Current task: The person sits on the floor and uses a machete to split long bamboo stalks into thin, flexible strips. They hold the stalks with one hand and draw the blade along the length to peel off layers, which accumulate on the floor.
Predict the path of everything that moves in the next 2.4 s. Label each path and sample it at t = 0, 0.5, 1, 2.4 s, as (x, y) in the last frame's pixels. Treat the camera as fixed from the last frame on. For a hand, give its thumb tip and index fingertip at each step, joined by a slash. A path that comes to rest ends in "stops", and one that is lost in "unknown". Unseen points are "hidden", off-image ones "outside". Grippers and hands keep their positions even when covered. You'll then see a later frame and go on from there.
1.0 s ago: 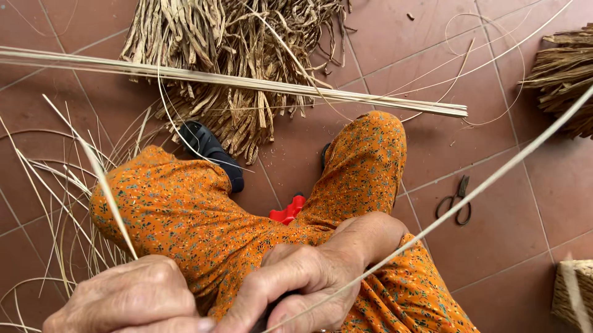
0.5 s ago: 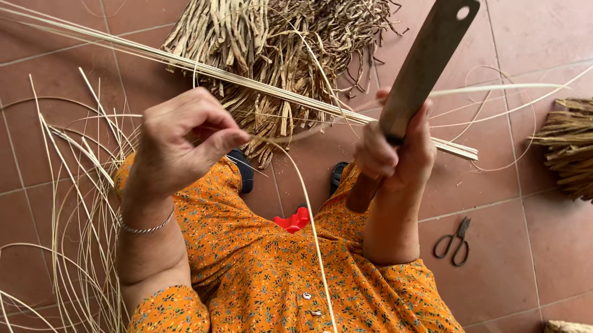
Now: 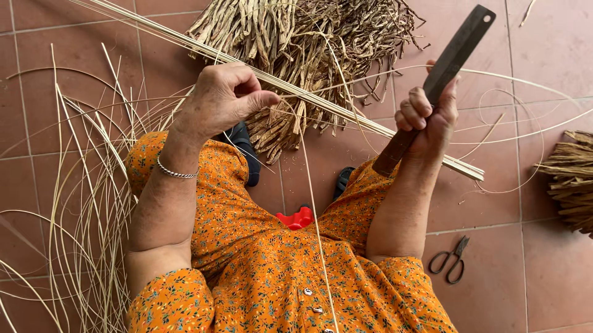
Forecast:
machete with wooden handle: (435, 88) (443, 83) (306, 103) (317, 103)
long thin bamboo strip: (287, 96) (273, 84) (298, 92) (298, 82)
left hand: (277, 101)/(254, 98) (258, 85)/(244, 86) (289, 93)/(282, 98) (286, 84)/(284, 90)
right hand: (462, 81)/(431, 68) (472, 71)/(445, 55) (313, 91)/(295, 94) (325, 86)/(299, 87)

